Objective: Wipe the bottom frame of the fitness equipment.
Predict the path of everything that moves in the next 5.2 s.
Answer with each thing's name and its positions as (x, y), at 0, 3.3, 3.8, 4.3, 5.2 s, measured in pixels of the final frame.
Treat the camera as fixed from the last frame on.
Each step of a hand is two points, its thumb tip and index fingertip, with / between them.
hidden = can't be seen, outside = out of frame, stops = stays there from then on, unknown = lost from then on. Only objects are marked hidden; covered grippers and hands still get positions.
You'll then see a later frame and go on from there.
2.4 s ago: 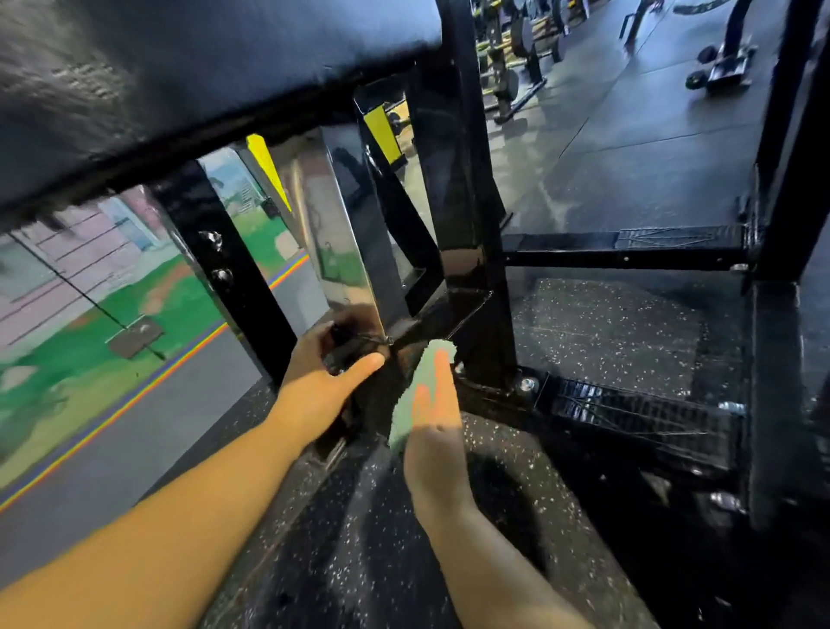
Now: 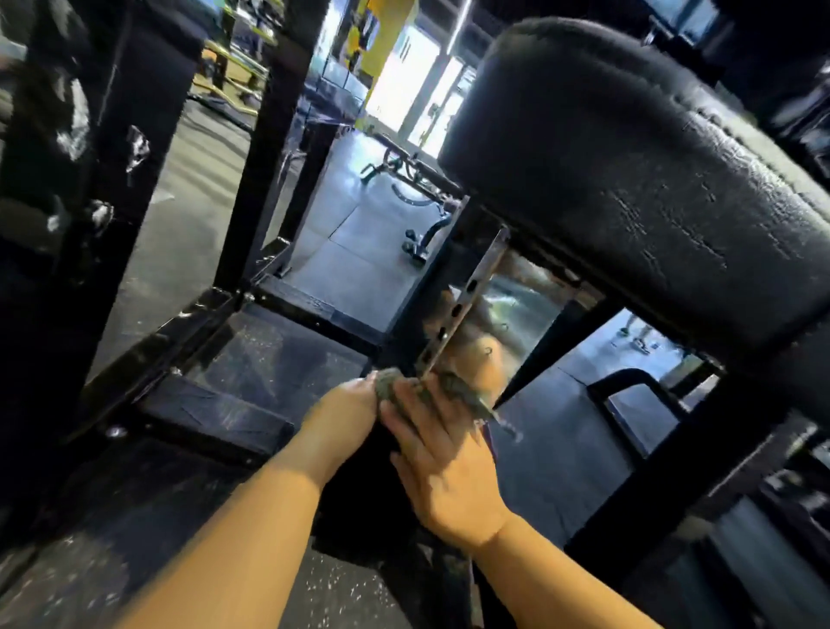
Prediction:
green cleaning cloth: (434, 390) hidden hidden (406, 381) (371, 396)

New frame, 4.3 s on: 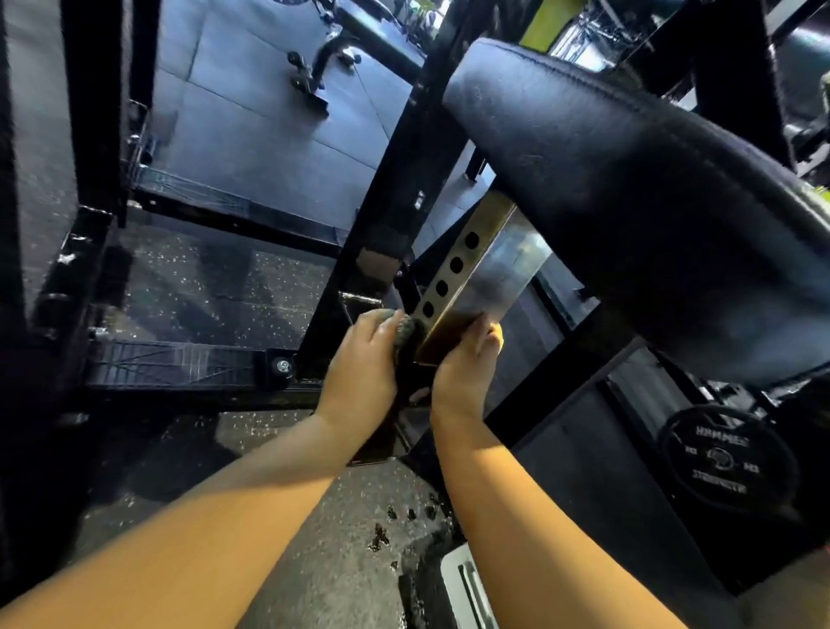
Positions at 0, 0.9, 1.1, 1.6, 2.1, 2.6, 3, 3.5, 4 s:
green cleaning cloth: (399, 329) (373, 354) (350, 385) (340, 403) (303, 437) (346, 383) (369, 384) (380, 391) (365, 338)
left hand: (384, 346)/(394, 304) (382, 360)/(379, 342) (342, 396)/(344, 389) (342, 400)/(334, 364) (303, 430)/(300, 404) (377, 405)/(375, 369) (364, 334)/(362, 349) (367, 395)/(374, 350) (375, 322)/(394, 316)
right hand: (471, 312)/(455, 312) (439, 342)/(479, 327) (439, 341)/(473, 324) (440, 346)/(469, 333) (429, 347)/(466, 326) (427, 359)/(467, 332) (450, 357)/(472, 326) (461, 350)/(476, 318) (415, 346)/(435, 334)

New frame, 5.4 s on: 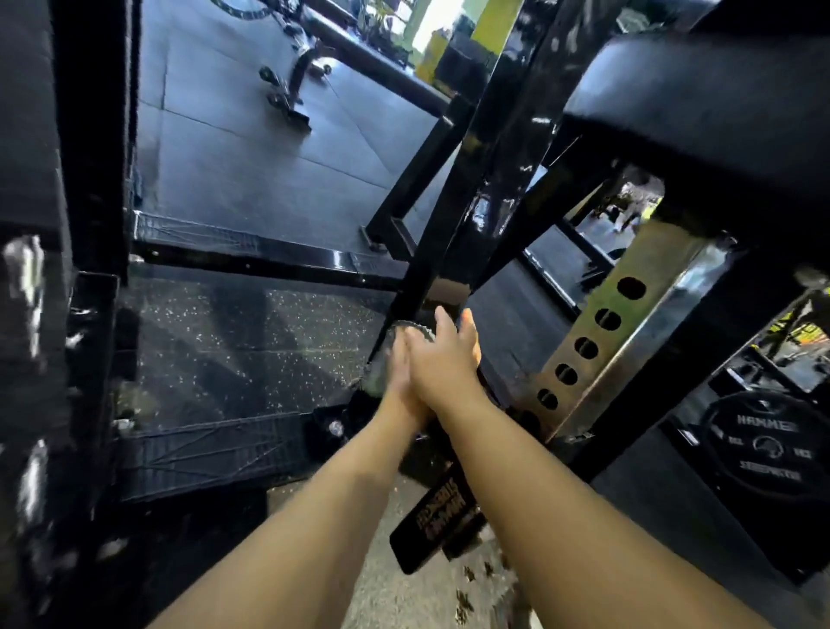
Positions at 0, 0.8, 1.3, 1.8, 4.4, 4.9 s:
green cleaning cloth: hidden (409, 380) (400, 313) (420, 314) hidden hidden

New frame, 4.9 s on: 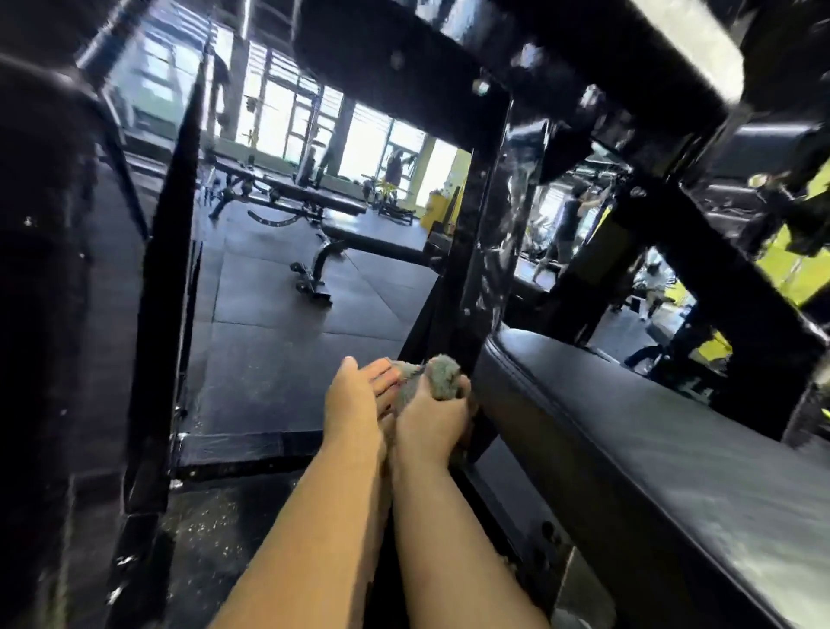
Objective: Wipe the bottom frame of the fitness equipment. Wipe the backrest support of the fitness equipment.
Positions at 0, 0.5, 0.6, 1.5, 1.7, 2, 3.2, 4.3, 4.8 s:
green cleaning cloth: hidden (488, 299) (539, 283) (513, 176) (515, 133) (515, 123) (519, 121) (465, 314) (505, 194)
left hand: (359, 359)/(396, 361) (428, 282)/(441, 283) (456, 272)/(466, 278) (471, 170)/(494, 206) (473, 171)/(481, 198) (475, 197)/(492, 193) (463, 180)/(493, 202) (436, 225)/(470, 242) (488, 130)/(492, 159)

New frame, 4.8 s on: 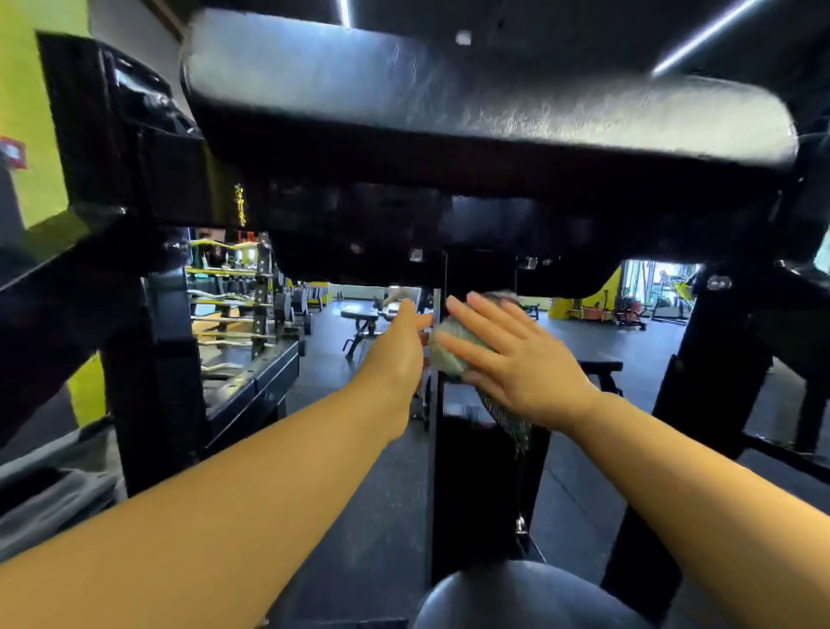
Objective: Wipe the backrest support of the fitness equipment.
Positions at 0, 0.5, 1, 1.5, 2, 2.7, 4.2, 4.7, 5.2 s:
green cleaning cloth: (464, 353) (460, 236) (471, 282) (466, 325) (463, 263) (471, 311) (637, 227) (520, 223) (466, 231)
left hand: (409, 301)/(442, 318) (409, 263)/(444, 293) (409, 260)/(436, 294) (413, 308)/(443, 326) (407, 290)/(435, 313) (398, 335)/(441, 357) (513, 272)/(504, 216) (336, 304)/(344, 249) (223, 239)/(227, 184)
right hand: (459, 360)/(437, 320) (417, 266)/(441, 231) (453, 299)/(467, 243) (464, 340)/(459, 299) (488, 275)/(464, 238) (462, 357)/(453, 307) (588, 230)/(658, 186) (484, 258)/(518, 202) (417, 232)/(464, 186)

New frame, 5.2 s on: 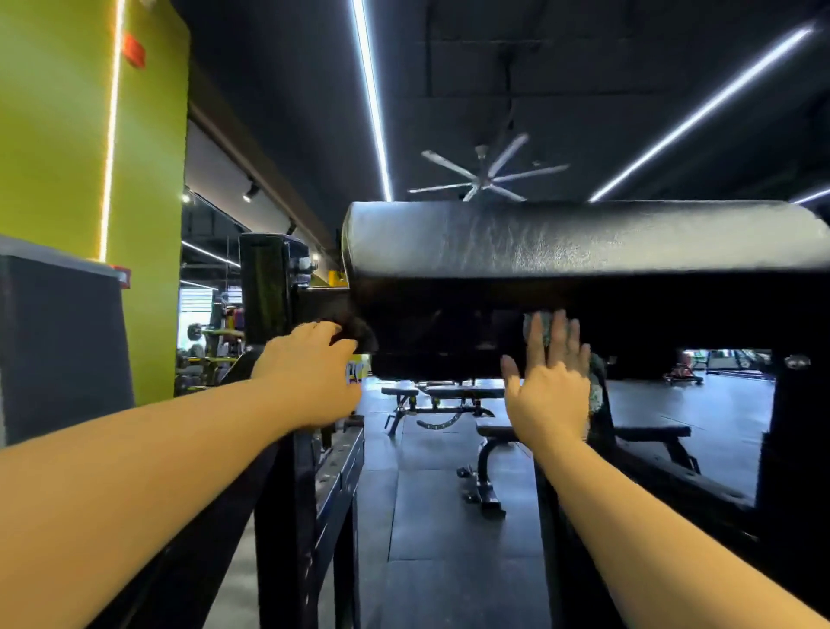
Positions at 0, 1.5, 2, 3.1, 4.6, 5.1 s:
green cleaning cloth: (555, 348) (250, 341) (106, 488) (99, 582) outside outside
left hand: (364, 374)/(359, 327) (247, 385)/(248, 349) (199, 433)/(205, 462) (197, 455)/(256, 471) (95, 625)/outside outside
right hand: (511, 351)/(546, 310) (257, 356)/(252, 320) (117, 496)/(96, 468) (95, 526)/(134, 452) outside outside

